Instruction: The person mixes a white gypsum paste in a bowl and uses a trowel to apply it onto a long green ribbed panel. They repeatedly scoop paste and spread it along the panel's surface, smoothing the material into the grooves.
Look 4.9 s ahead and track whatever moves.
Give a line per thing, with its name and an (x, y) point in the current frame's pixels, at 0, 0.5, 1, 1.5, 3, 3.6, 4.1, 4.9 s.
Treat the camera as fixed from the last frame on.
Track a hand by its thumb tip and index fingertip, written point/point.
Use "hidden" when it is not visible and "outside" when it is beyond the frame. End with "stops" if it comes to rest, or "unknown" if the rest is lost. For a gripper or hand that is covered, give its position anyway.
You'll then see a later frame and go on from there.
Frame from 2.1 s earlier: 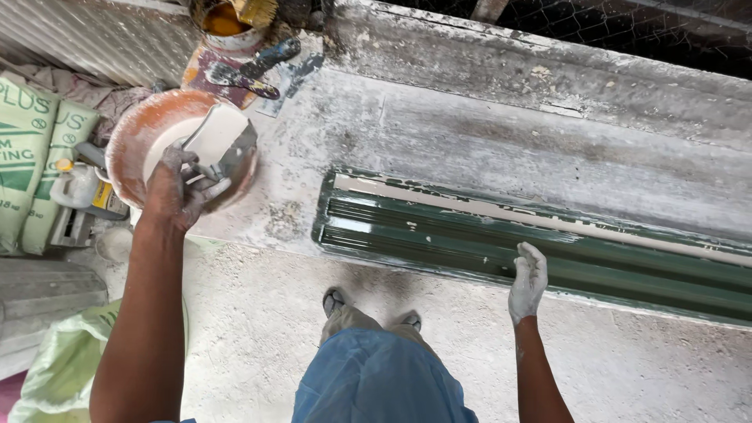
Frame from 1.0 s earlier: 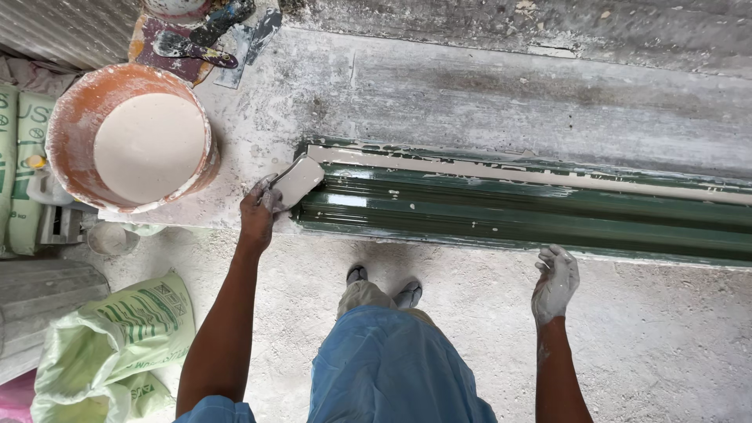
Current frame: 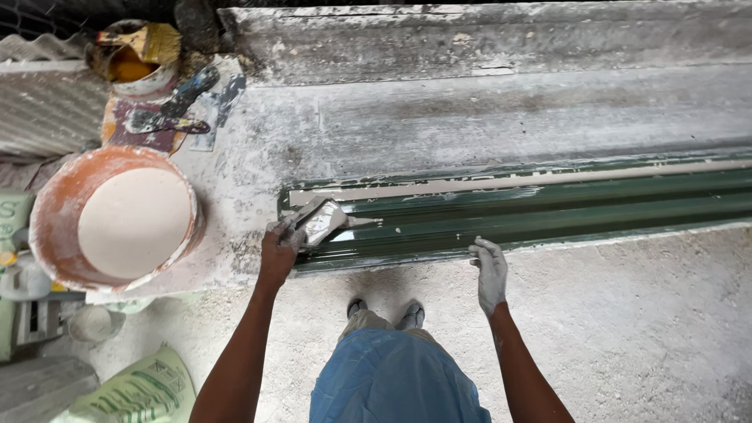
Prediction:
gray plastic plaster scoop: (320, 221) (384, 211) (466, 203) (563, 183) outside outside outside outside
left hand: (303, 233)/(293, 222) (366, 216)/(361, 208) (452, 206)/(443, 193) (550, 183)/(544, 174) outside outside outside outside
right hand: (482, 249)/(477, 242) (492, 263)/(489, 255) (572, 274)/(567, 265) (673, 263)/(665, 256) outside outside outside outside

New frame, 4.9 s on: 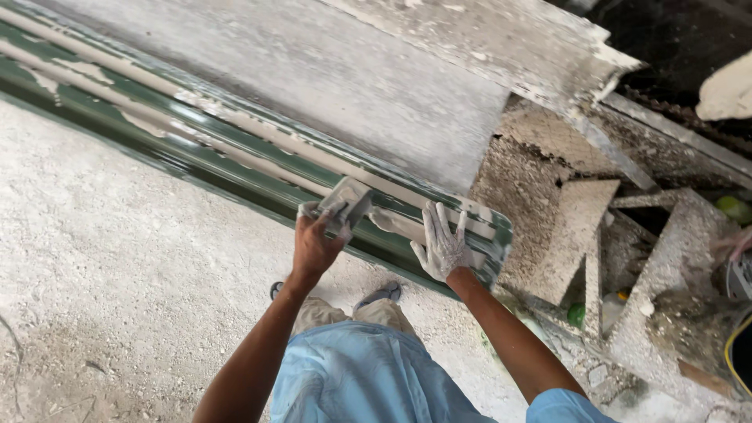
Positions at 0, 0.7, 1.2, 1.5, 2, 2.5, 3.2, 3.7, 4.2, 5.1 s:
gray plastic plaster scoop: (345, 203) (153, 132) (23, 102) outside outside outside outside outside outside outside
left hand: (348, 229)/(337, 206) (176, 161)/(160, 138) (45, 128)/(27, 104) outside outside outside outside outside outside outside
right hand: (414, 242)/(428, 208) (272, 187)/(276, 154) (113, 142)/(109, 104) (47, 120)/(37, 83) outside outside outside outside outside outside

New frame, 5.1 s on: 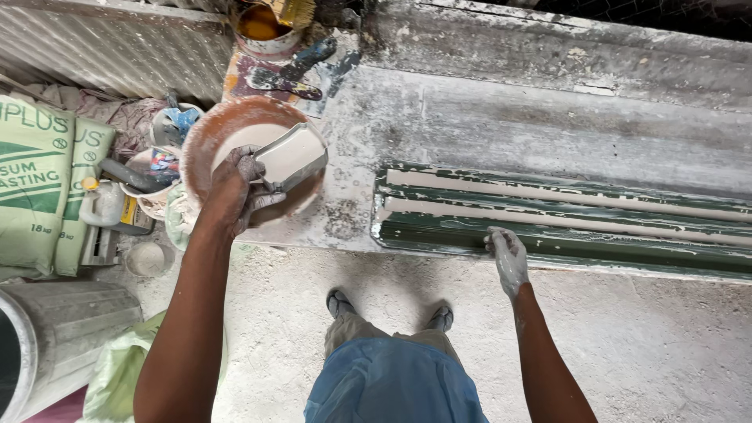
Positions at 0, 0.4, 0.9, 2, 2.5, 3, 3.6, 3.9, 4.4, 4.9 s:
gray plastic plaster scoop: (289, 157) (391, 178) (392, 217) (381, 217) (403, 207) (457, 201) (515, 212) (561, 213) (644, 212) (741, 206)
left hand: (259, 160)/(264, 153) (362, 181)/(363, 175) (369, 222)/(366, 215) (362, 224)/(358, 217) (386, 214)/(382, 198) (441, 201)/(441, 188) (501, 210)/(491, 192) (546, 210)/(539, 194) (632, 211)/(629, 195) (729, 206)/(726, 191)
right hand: (496, 234)/(490, 230) (555, 240)/(546, 237) (577, 247)/(568, 245) (567, 262)/(559, 259) (565, 269)/(557, 263) (575, 287)/(566, 281) (622, 310)/(612, 303) (666, 320)/(654, 314) (733, 320)/(719, 313) outside

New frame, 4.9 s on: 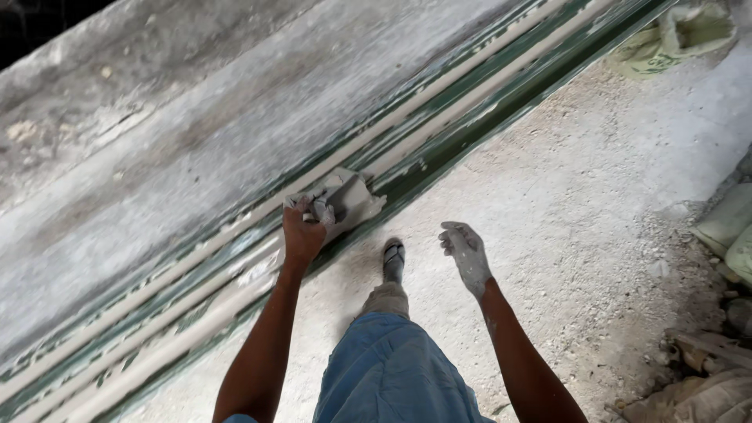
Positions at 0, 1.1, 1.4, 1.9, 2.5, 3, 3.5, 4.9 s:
gray plastic plaster scoop: (341, 197) outside outside outside outside outside outside (539, 118)
left hand: (327, 209)/(317, 195) (548, 30)/(538, 14) (567, 18)/(556, 0) outside outside outside outside (534, 111)/(528, 103)
right hand: (450, 229)/(442, 225) (639, 58)/(626, 62) (670, 31)/(656, 37) outside/(706, 4) outside outside outside (528, 53)/(521, 54)

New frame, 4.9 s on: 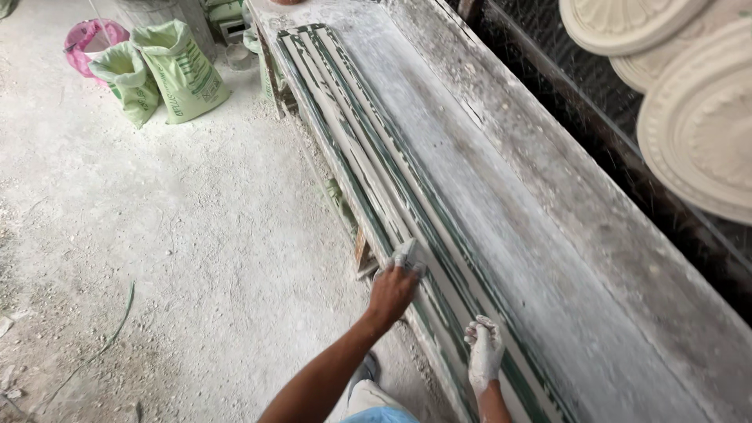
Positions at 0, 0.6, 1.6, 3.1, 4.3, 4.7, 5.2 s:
gray plastic plaster scoop: (407, 257) (346, 126) (327, 30) (319, 18) (319, 18) hidden hidden
left hand: (417, 279)/(424, 272) (341, 119)/(342, 113) (314, 8)/(312, 2) (272, 4)/outside (299, 81)/(296, 58) (340, 165)/(338, 151) (378, 296)/(378, 270)
right hand: (478, 323)/(478, 317) (432, 184)/(431, 181) (334, 56)/(338, 42) (315, 36)/(320, 21) (353, 100)/(359, 86) (387, 166)/(391, 141) (455, 271)/(457, 241)

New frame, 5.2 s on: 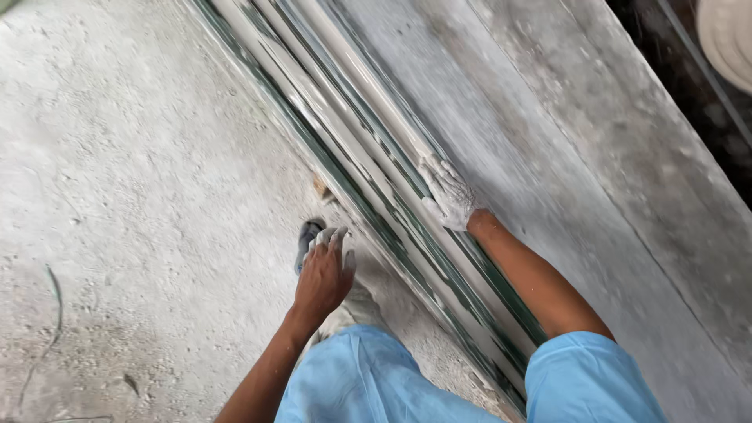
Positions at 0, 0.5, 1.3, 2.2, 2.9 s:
left hand: (350, 260)/(342, 232) (414, 414)/(408, 382) outside outside outside
right hand: (424, 199)/(421, 164) (508, 326)/(508, 295) outside outside outside

